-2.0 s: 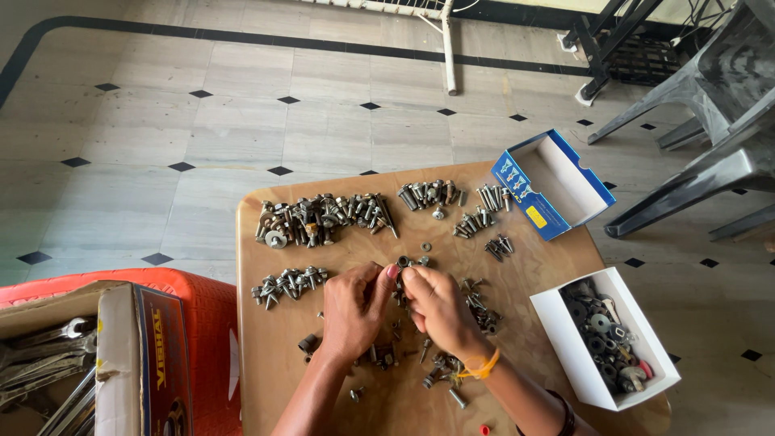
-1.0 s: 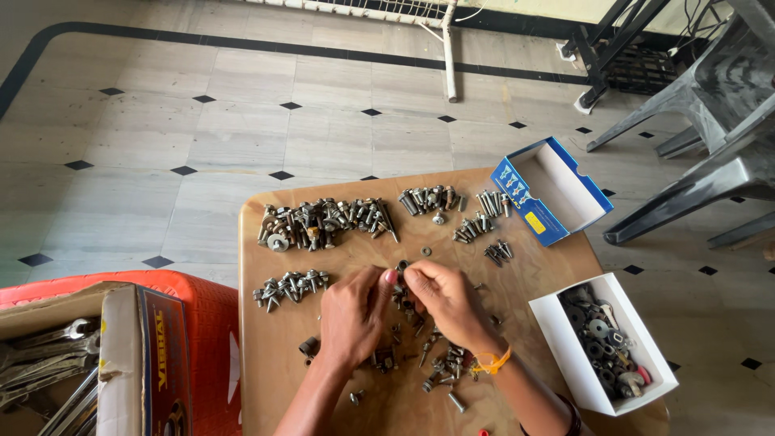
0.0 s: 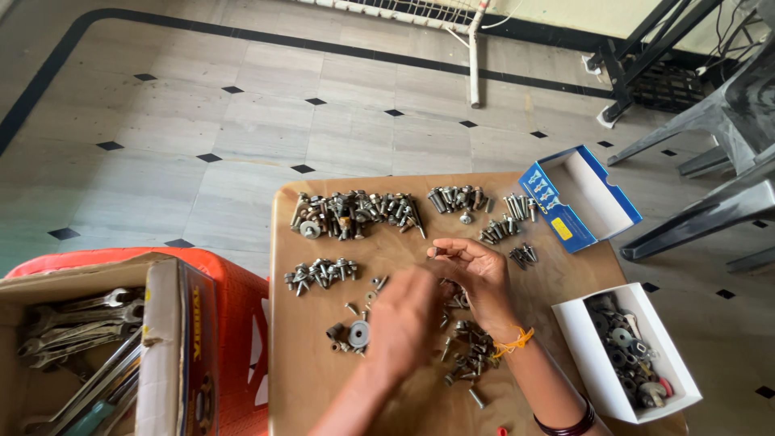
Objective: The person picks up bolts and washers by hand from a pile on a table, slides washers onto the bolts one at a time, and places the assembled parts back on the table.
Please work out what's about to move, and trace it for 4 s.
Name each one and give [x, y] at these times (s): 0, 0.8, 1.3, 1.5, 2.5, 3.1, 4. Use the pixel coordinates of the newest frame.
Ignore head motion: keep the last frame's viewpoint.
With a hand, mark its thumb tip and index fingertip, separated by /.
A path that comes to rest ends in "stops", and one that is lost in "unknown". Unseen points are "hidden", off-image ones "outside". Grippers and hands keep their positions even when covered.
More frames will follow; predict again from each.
left hand: [436, 294]/[440, 279] [242, 230]/[284, 213] [256, 230]/[300, 219] [281, 228]/[297, 215] [389, 267]/[393, 256] stops
right hand: [438, 263]/[436, 244] [313, 288]/[304, 265] [329, 278]/[313, 258] [391, 267]/[375, 265] [406, 353]/[395, 343] [418, 337]/[409, 337] [435, 347]/[414, 345]

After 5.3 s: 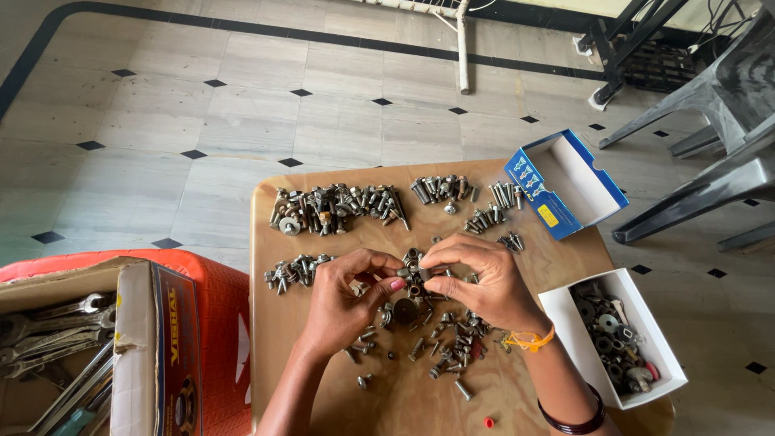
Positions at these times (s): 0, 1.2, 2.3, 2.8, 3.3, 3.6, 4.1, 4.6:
thin bolt with thick metal collar: [412, 274] [411, 264] [424, 225] [373, 235] [217, 301] [189, 324] hidden hidden
left hand: [401, 281]/[399, 267] [405, 271]/[397, 268] [291, 228]/[287, 212] [272, 230]/[267, 217] [409, 242]/[405, 219] [421, 239]/[416, 218] [364, 238]/[355, 210] [348, 261]/[347, 250]
right hand: [426, 285]/[426, 264] [426, 272]/[419, 274] [433, 241]/[433, 234] [387, 242]/[386, 234] [241, 294]/[236, 288] [207, 314]/[198, 321] [304, 260]/[297, 249] [397, 312]/[399, 296]

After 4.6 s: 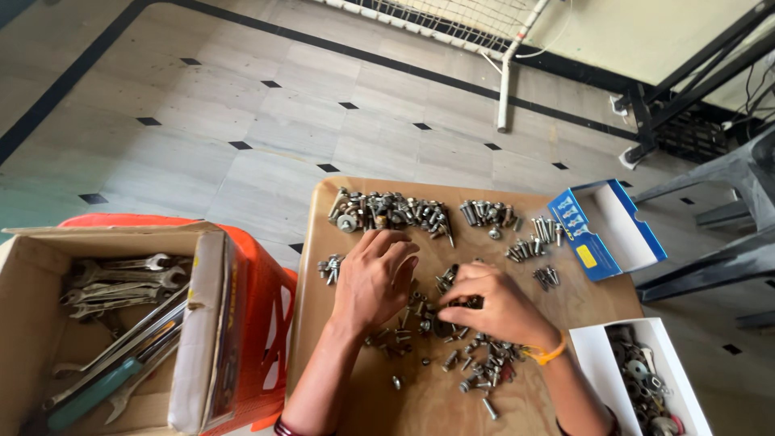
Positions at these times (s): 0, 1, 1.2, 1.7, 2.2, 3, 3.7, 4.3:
short steel bolt: hidden hidden [429, 257] [436, 258] [460, 272] [451, 268] [542, 235] [519, 244]
left hand: [410, 261]/[412, 250] [435, 285]/[437, 278] [428, 270]/[422, 265] [433, 263]/[430, 256] [454, 278]/[455, 279] [450, 277]/[452, 260] [464, 278]/[465, 262] [467, 285]/[467, 267]
right hand: [446, 317]/[448, 302] [451, 284]/[449, 269] [435, 294]/[442, 282] [451, 299]/[451, 294] [475, 266]/[468, 267] [458, 278]/[456, 265] [547, 240]/[548, 230] [534, 243]/[531, 235]

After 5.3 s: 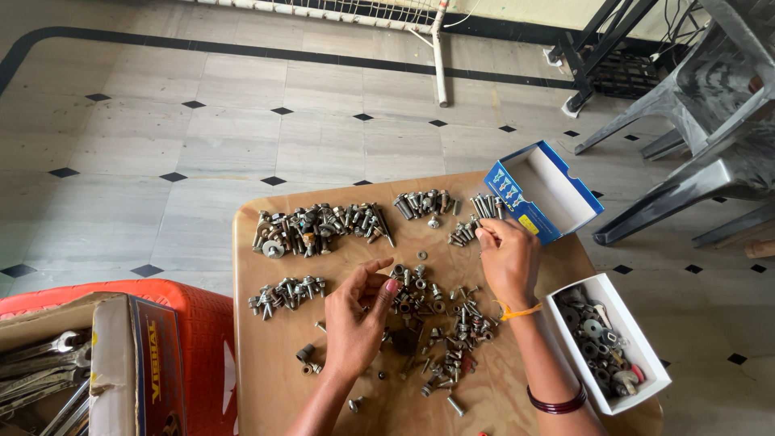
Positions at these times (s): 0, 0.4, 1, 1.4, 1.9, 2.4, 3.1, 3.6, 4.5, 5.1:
left hand: [395, 283]/[390, 261] [393, 280]/[388, 261] [333, 260]/[334, 243] [341, 261]/[344, 249] [345, 263]/[348, 252] [362, 267]/[367, 262] [390, 288]/[390, 279] [381, 278]/[382, 276] [381, 276]/[385, 261] [377, 276]/[384, 263]
right hand: [479, 230]/[484, 219] [479, 231]/[484, 220] [423, 290]/[419, 282] [363, 350]/[361, 342] [372, 349]/[368, 340] [389, 283]/[394, 276] [393, 289]/[396, 284] [420, 298]/[414, 290] [431, 317]/[432, 307] [428, 331]/[422, 318]

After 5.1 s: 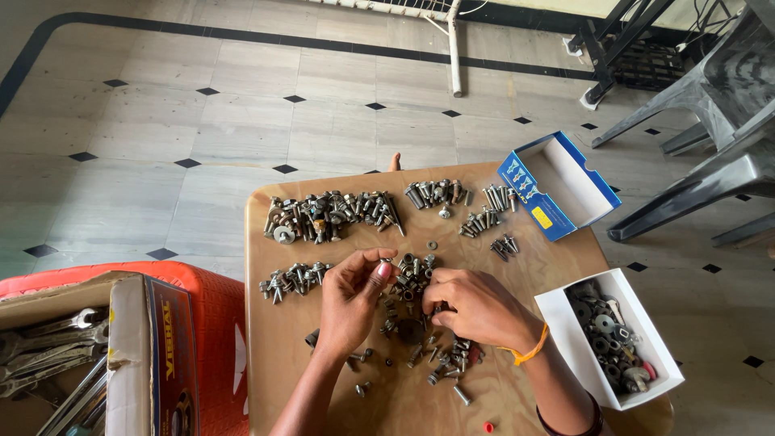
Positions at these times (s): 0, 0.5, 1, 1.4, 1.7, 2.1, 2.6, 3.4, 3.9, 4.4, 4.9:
slender silver screw: [384, 263] [394, 269] [389, 272] [390, 264] [379, 261] hidden hidden [400, 270] [388, 266] [399, 277] hidden
short hex-head bolt: hidden [412, 265] [401, 268] [404, 264] [469, 222] [440, 246] [418, 272] [464, 229] stops
left hand: [388, 267]/[394, 253] [398, 277]/[401, 260] [402, 279]/[400, 263] [393, 272]/[393, 256] [387, 275]/[388, 245] [416, 281]/[415, 272] [412, 276]/[411, 275] [387, 266]/[396, 257] [385, 277]/[396, 253] [384, 267]/[397, 257] [396, 269]/[407, 268]
right hand: [437, 322]/[432, 310] [422, 272]/[415, 261] [411, 271]/[406, 265] [417, 269]/[413, 259] [479, 228]/[472, 209] [453, 247]/[445, 233] [426, 284]/[414, 268] [471, 232]/[466, 220] [472, 230]/[468, 219] [485, 231]/[479, 222] [469, 296]/[462, 291]

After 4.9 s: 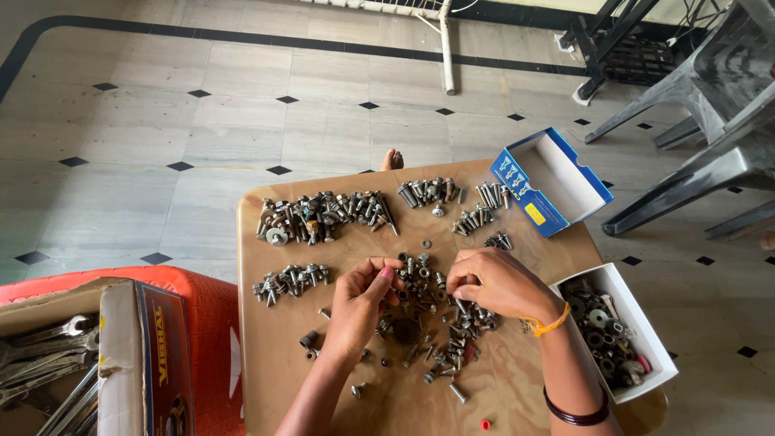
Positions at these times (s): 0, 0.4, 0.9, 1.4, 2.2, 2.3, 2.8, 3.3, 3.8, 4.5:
silver bolt with small washer: hidden hidden [417, 272] [413, 265] [398, 246] [398, 247] [385, 245] [281, 276] hidden hidden
left hand: [390, 269]/[401, 268] [396, 275]/[406, 271] [415, 284]/[415, 282] [406, 277]/[405, 275] [381, 269]/[383, 259] [383, 269]/[384, 261] [401, 285]/[398, 286] [392, 303]/[392, 286] [389, 300]/[388, 285] [388, 303]/[406, 269]
right hand: [463, 295]/[457, 290] [463, 308]/[459, 302] [433, 271]/[432, 266] [425, 278]/[422, 272] [404, 256]/[401, 241] [405, 256]/[403, 242] [395, 246]/[387, 236] [289, 272]/[275, 266] [293, 259]/[279, 258] [413, 252]/[405, 248]

